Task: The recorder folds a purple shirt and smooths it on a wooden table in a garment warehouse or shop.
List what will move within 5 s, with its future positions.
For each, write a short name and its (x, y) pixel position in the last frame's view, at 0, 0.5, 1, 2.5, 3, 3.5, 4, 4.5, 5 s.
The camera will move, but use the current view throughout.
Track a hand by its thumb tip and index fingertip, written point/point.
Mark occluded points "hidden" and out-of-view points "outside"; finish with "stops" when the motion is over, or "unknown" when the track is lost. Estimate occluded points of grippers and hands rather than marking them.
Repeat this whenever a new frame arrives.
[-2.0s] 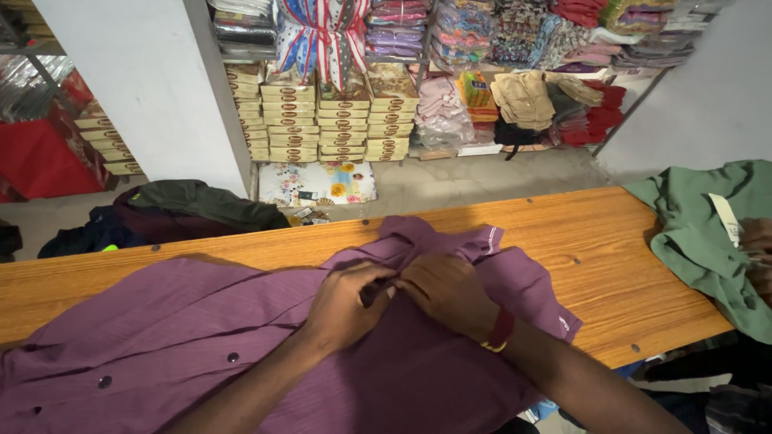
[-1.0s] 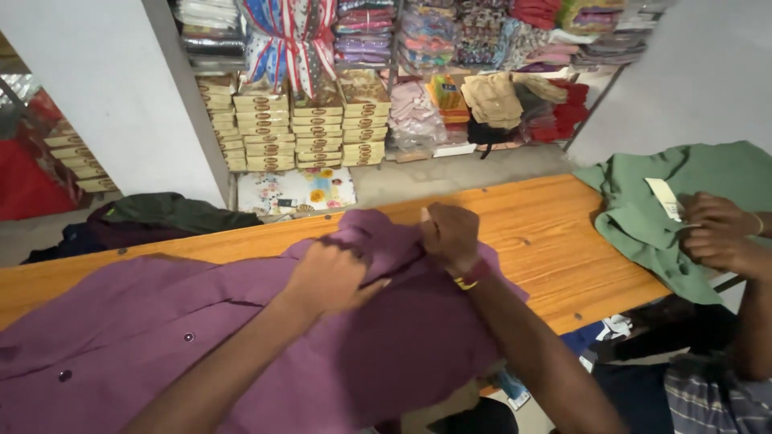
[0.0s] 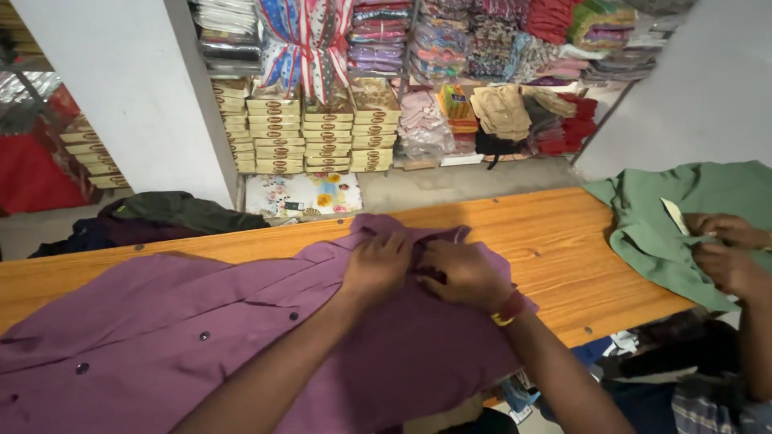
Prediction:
left hand: (401, 260)/(405, 243) (413, 266)/(412, 256) (412, 255)/(409, 253) (412, 257)/(414, 252) (413, 258)/(415, 253) (411, 255)/(416, 247) (411, 256)/(416, 247) (412, 260)/(419, 249) (411, 268)/(415, 264)
right hand: (419, 281)/(422, 265) (423, 273)/(422, 263) (422, 268)/(423, 261) (419, 265)/(419, 261) (420, 264)/(422, 248) (422, 260)/(426, 252) (422, 263)/(426, 249) (423, 261)/(429, 256) (424, 270)/(432, 266)

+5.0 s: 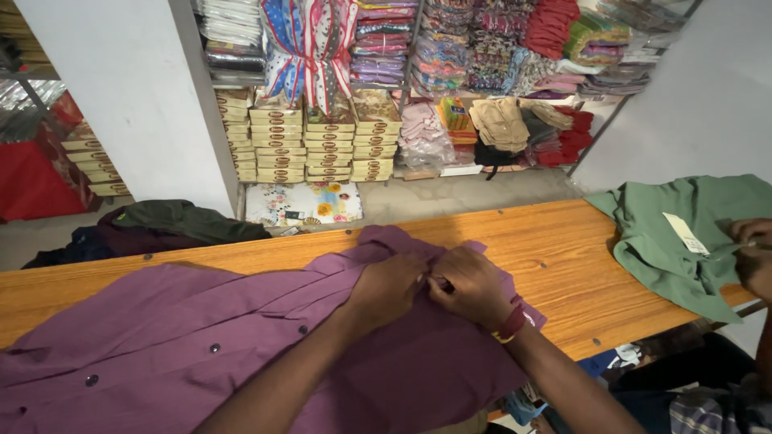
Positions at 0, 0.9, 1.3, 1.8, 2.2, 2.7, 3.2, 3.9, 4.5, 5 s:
purple button-up shirt: (283, 341) (290, 338) (288, 339) (274, 349) (285, 344) (286, 341) (283, 335) (285, 321) (286, 325) (289, 327)
left hand: (417, 277)/(421, 274) (434, 305)/(427, 293) (425, 302)/(423, 299) (279, 253)/(251, 265) (107, 282)/(76, 286) (132, 290)/(119, 284) (91, 266)/(79, 290) (26, 255)/(15, 267) (30, 275)/(31, 304) (101, 301)/(83, 286)
right hand: (431, 279)/(438, 275) (434, 279)/(441, 280) (433, 277)/(437, 277) (424, 272)/(425, 255) (428, 260)/(440, 261) (402, 220)/(409, 220) (382, 231)/(387, 225) (471, 179)/(472, 176) (464, 181)/(458, 172) (468, 179)/(465, 181)

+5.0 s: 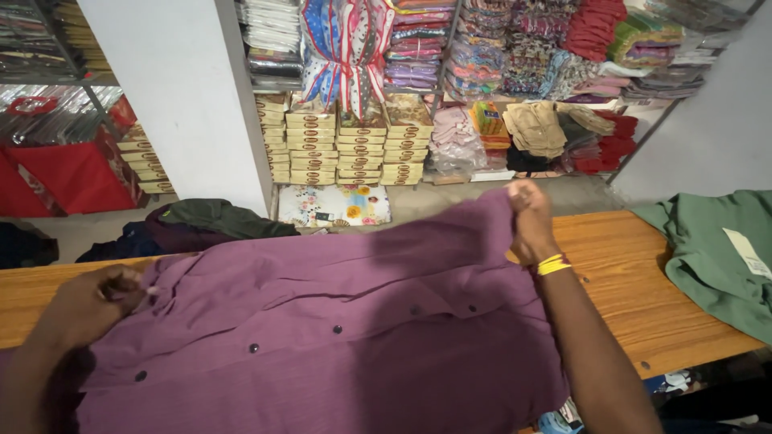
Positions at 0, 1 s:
left hand: (150, 295)/(135, 280) (102, 273)/(98, 296)
right hand: (509, 189)/(506, 191) (464, 225)/(464, 226)

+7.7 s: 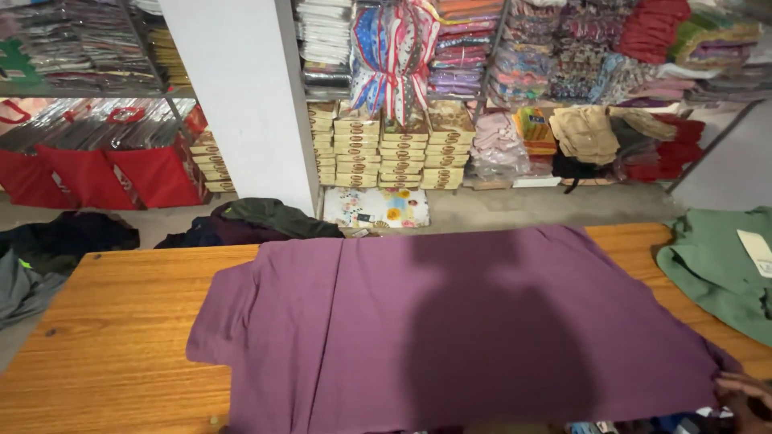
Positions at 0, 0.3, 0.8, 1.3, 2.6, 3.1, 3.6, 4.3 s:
purple button-up shirt: (440, 332) (435, 334) (417, 344) (402, 327) (402, 329) (392, 324) (392, 324) (403, 311)
left hand: (202, 371)/(202, 308) (252, 296)/(249, 260) (176, 349)/(180, 308) (256, 239)/(234, 236) (243, 237)/(223, 231) (371, 321)/(364, 276) (376, 323)/(371, 279) (372, 318)/(372, 270)
right hand: (730, 369)/(733, 371) (721, 389)/(719, 386) (743, 412)/(707, 408) (567, 228)/(579, 223) (554, 211)/(563, 210) (366, 316)/(368, 267) (595, 259)/(596, 243) (660, 310)/(671, 290)

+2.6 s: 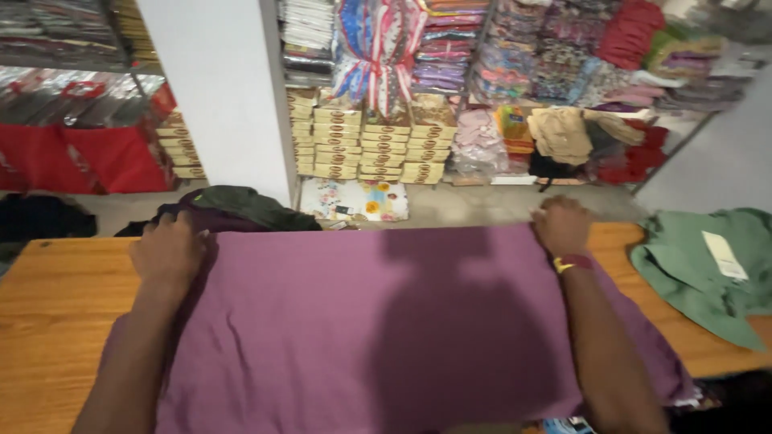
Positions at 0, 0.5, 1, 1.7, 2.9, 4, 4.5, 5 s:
purple button-up shirt: (380, 332) (369, 330) (369, 327) (381, 314) (360, 325) (362, 304) (374, 309) (367, 304)
left hand: (210, 237)/(188, 231) (347, 327)/(341, 279) (353, 329)/(348, 282) (349, 324)/(349, 273) (196, 367)/(186, 320) (222, 298)/(218, 277) (232, 299)/(232, 275) (228, 294)/(226, 273)
right hand: (533, 211)/(541, 210) (342, 323)/(345, 271) (571, 260)/(573, 244) (632, 312)/(642, 291) (683, 382)/(695, 371) (571, 310)/(562, 295) (593, 307)/(607, 288) (541, 343)/(521, 324)

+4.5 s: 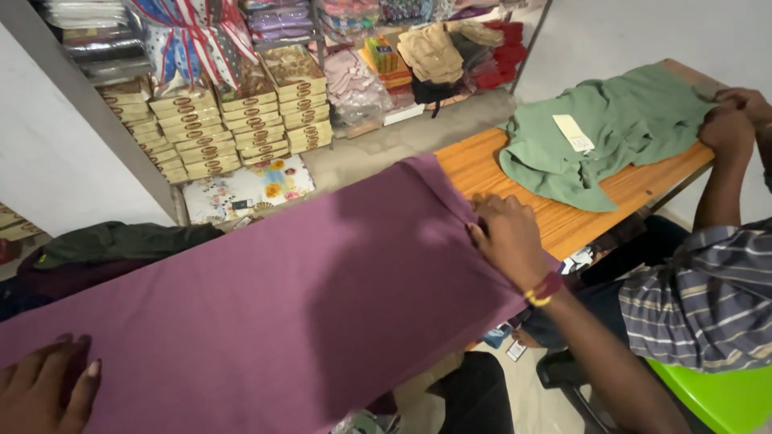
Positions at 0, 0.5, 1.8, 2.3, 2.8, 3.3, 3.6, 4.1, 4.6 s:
purple button-up shirt: (259, 316) (252, 313) (267, 304) (268, 296) (264, 295) (269, 293) (261, 294) (264, 291) (269, 291)
left hand: (93, 370)/(81, 345) (89, 367)/(74, 345) (390, 206)/(381, 208) (372, 196)/(368, 202) (376, 194)/(370, 194) (384, 198)/(376, 194) (396, 203)/(391, 192) (394, 202)/(393, 187) (421, 224)/(427, 180)
right hand: (464, 230)/(472, 207) (426, 284)/(404, 273) (417, 171)/(423, 174) (412, 166)/(416, 159) (440, 143)/(439, 140) (435, 188)/(418, 178) (454, 185)/(447, 174) (445, 199)/(436, 187) (467, 204)/(464, 194)

